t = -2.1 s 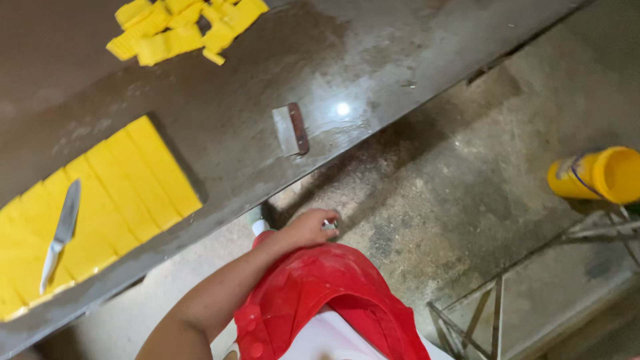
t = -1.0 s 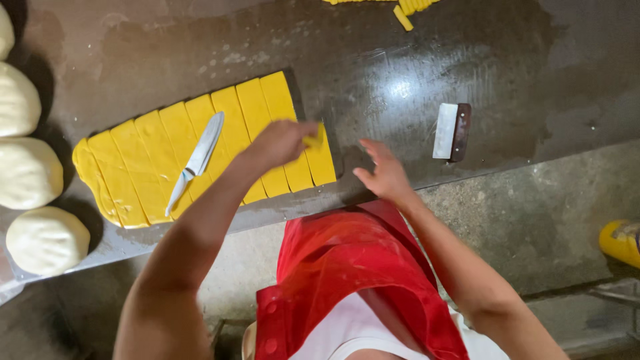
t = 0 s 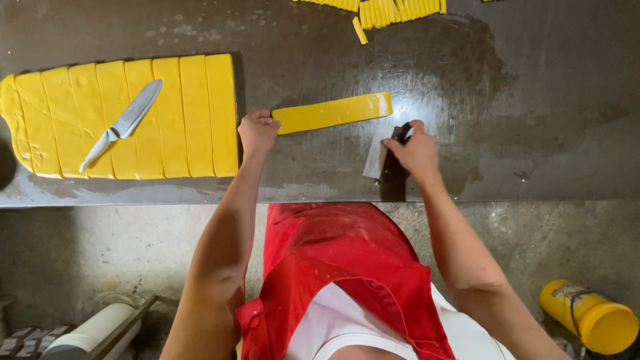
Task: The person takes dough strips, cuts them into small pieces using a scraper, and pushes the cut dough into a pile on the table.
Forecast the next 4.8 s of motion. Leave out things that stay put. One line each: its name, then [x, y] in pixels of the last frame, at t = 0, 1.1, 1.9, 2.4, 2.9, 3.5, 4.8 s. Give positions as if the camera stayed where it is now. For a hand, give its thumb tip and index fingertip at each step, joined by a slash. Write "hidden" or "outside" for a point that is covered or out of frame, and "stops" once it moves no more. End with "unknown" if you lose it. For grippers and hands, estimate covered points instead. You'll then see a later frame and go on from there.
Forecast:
metal dough scraper with brown handle: [385, 153] [290, 95] [298, 94] [306, 86] [306, 80] [310, 81] [319, 89]
yellow dough strip: [330, 113] [321, 96] [331, 94] [338, 87] [341, 92] [344, 88] [348, 87]
left hand: [276, 122]/[267, 114] [289, 120]/[290, 110] [301, 124]/[298, 115] [306, 120]/[304, 105] [306, 126]/[305, 107] [310, 124]/[308, 101] [312, 126]/[313, 102]
right hand: [391, 139]/[411, 132] [290, 90]/[292, 68] [297, 86]/[299, 63] [307, 81]/[309, 60] [306, 78]/[310, 58] [309, 70]/[312, 50] [317, 83]/[322, 63]

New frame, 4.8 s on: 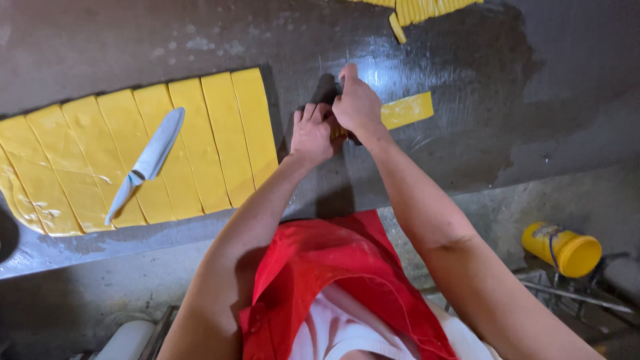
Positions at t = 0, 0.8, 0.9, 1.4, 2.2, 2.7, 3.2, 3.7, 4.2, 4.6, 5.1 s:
metal dough scraper with brown handle: [345, 105] [346, 100] [341, 97] [350, 105] [349, 105] [353, 105] [370, 79] [373, 83] [377, 87] [386, 75] [343, 104]
yellow dough strip: [392, 114] [410, 112] [407, 115] [409, 118] [416, 121] [419, 119] [435, 136] [435, 136] [435, 136] [435, 136] [396, 145]
bunch of small yellow dough pieces: hidden hidden hidden hidden hidden hidden [337, 139] [327, 69] outside hidden hidden
left hand: [340, 144]/[338, 119] [346, 136]/[344, 113] [345, 139]/[344, 114] [350, 144]/[345, 118] [351, 144]/[348, 118] [353, 139]/[350, 117] [331, 152]/[322, 123] [318, 81]/[321, 67] [301, 69]/[294, 46] [345, 138]/[337, 121] [332, 131]/[330, 112]
right hand: [342, 98]/[346, 77] [345, 100]/[348, 79] [343, 93]/[345, 71] [349, 103]/[351, 81] [350, 93]/[355, 70] [355, 100]/[358, 79] [354, 126]/[351, 95] [353, 77]/[346, 67] [380, 43]/[392, 22] [386, 64]/[390, 55] [342, 94]/[345, 68]

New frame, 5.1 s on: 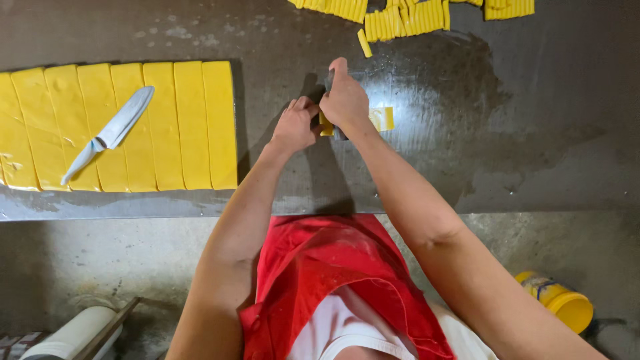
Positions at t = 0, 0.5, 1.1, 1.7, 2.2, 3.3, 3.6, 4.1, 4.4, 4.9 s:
metal dough scraper with brown handle: [332, 102] [324, 96] [325, 94] [331, 96] [335, 87] [337, 70] [344, 100] [345, 83] [344, 99] [347, 101]
yellow dough strip: [370, 119] [345, 106] [346, 102] [353, 103] [359, 99] [365, 112] [374, 109] [357, 117] [376, 112] [376, 109]
left hand: [319, 129]/[319, 111] [320, 129]/[316, 108] [324, 127]/[318, 108] [326, 127]/[325, 112] [324, 128]/[327, 106] [330, 136]/[330, 115] [333, 134]/[337, 112] stops
right hand: [331, 92]/[337, 67] [324, 94]/[331, 72] [325, 92]/[332, 69] [332, 89]/[338, 65] [332, 75]/[339, 53] [337, 71]/[343, 50] [346, 92]/[351, 70] [343, 73]/[347, 50] [347, 94]/[352, 70] [349, 91]/[354, 69]

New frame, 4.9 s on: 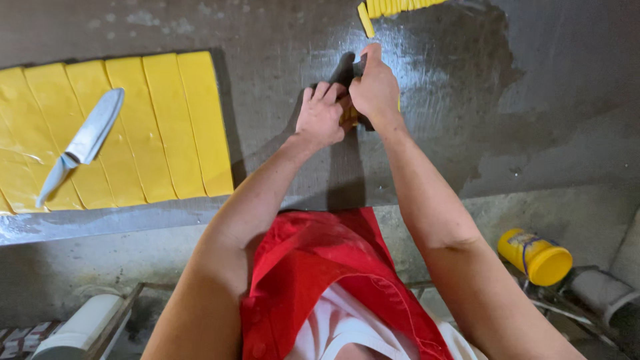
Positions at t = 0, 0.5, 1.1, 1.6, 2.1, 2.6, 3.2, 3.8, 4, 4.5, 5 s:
metal dough scraper with brown handle: [360, 90] [364, 73] [359, 64] [364, 91] [375, 59] [375, 59] [368, 49] [453, 133] [418, 138] [302, 91] [301, 93]
yellow dough strip: [397, 104] [372, 121] [372, 121] [398, 117] [393, 120] [393, 120] [381, 109] [371, 123] [326, 144] [302, 130] [299, 131]
bunch of small yellow dough pieces: hidden hidden hidden hidden [345, 124] outside outside outside outside hidden hidden
left hand: [346, 129]/[350, 105] [350, 128]/[352, 101] [352, 131]/[352, 103] [352, 130]/[349, 113] [333, 135]/[333, 109] outside [366, 122]/[351, 109] [363, 121]/[346, 102] [317, 139]/[304, 118] [298, 132]/[298, 110] [299, 129]/[298, 107]
right hand: [363, 80]/[368, 56] [362, 64]/[368, 36] [359, 49]/[365, 22] [363, 87]/[369, 58] [356, 128]/[351, 100] outside [372, 58]/[379, 37] [452, 127]/[449, 121] [417, 126]/[416, 120] [304, 92]/[306, 58] [303, 95]/[309, 69]

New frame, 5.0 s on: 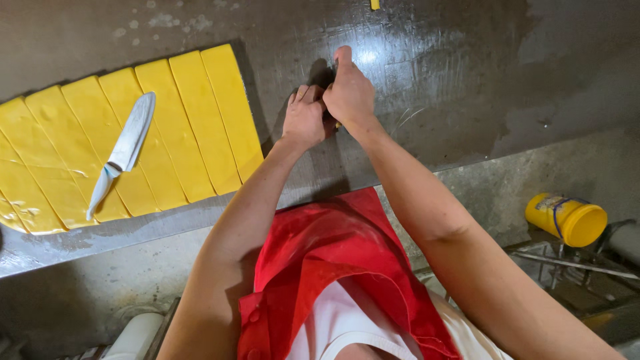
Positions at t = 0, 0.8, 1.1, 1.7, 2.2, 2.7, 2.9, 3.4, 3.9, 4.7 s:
metal dough scraper with brown handle: [335, 85] [344, 87] [344, 61] [340, 58] [342, 82] [348, 91] [349, 89] [353, 89] [358, 71] [360, 61]
yellow dough strip: [336, 123] [337, 118] [351, 120] [348, 119] [344, 119] [340, 120] [341, 118] [343, 116] [357, 117] [359, 119]
left hand: [334, 120]/[331, 99] [340, 125]/[336, 106] [336, 131]/[336, 106] [340, 125]/[341, 100] [341, 126]/[338, 107] [346, 124]/[341, 103] [337, 129]/[336, 115] [348, 120]/[345, 99] [347, 128]/[349, 103] [351, 129]/[350, 102]
right hand: [336, 87]/[340, 60] [344, 86]/[349, 60] [343, 56]/[350, 31] [344, 61]/[349, 32] [344, 81]/[350, 53] [350, 85]/[354, 59] [352, 77]/[357, 51] [352, 79]/[355, 50] [357, 60]/[360, 31] [362, 49]/[367, 19]

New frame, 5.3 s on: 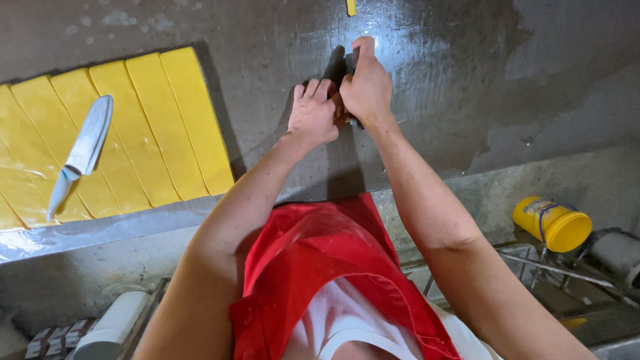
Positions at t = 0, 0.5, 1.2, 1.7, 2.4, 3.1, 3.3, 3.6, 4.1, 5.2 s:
metal dough scraper with brown handle: [353, 85] [395, 65] [400, 67] [400, 67] [400, 67] [400, 67] [400, 67] [400, 67] [400, 67] [387, 60]
yellow dough strip: [340, 110] [330, 116] [340, 64] hidden hidden hidden hidden hidden hidden hidden
yellow dough strip: [198, 120] [198, 120] [198, 120] [198, 120] [198, 120] [210, 108] [204, 140] [132, 300] [239, 162] [292, 115]
left hand: [341, 122]/[338, 103] [317, 125]/[312, 95] [333, 71]/[335, 49] [310, 84]/[307, 58] [253, 110]/[245, 88] [202, 50]/[193, 25] [211, 89]/[216, 68] [194, 246]/[199, 231] [206, 148]/[206, 133] [229, 128]/[217, 119]
right hand: [353, 78]/[359, 47] [392, 45]/[409, 7] [353, 62]/[349, 50] [371, 86]/[369, 66] [380, 131]/[380, 113] [356, 195]/[355, 181] [317, 188]/[314, 168] [243, 187]/[237, 156] [344, 118]/[342, 114] [386, 64]/[399, 55]

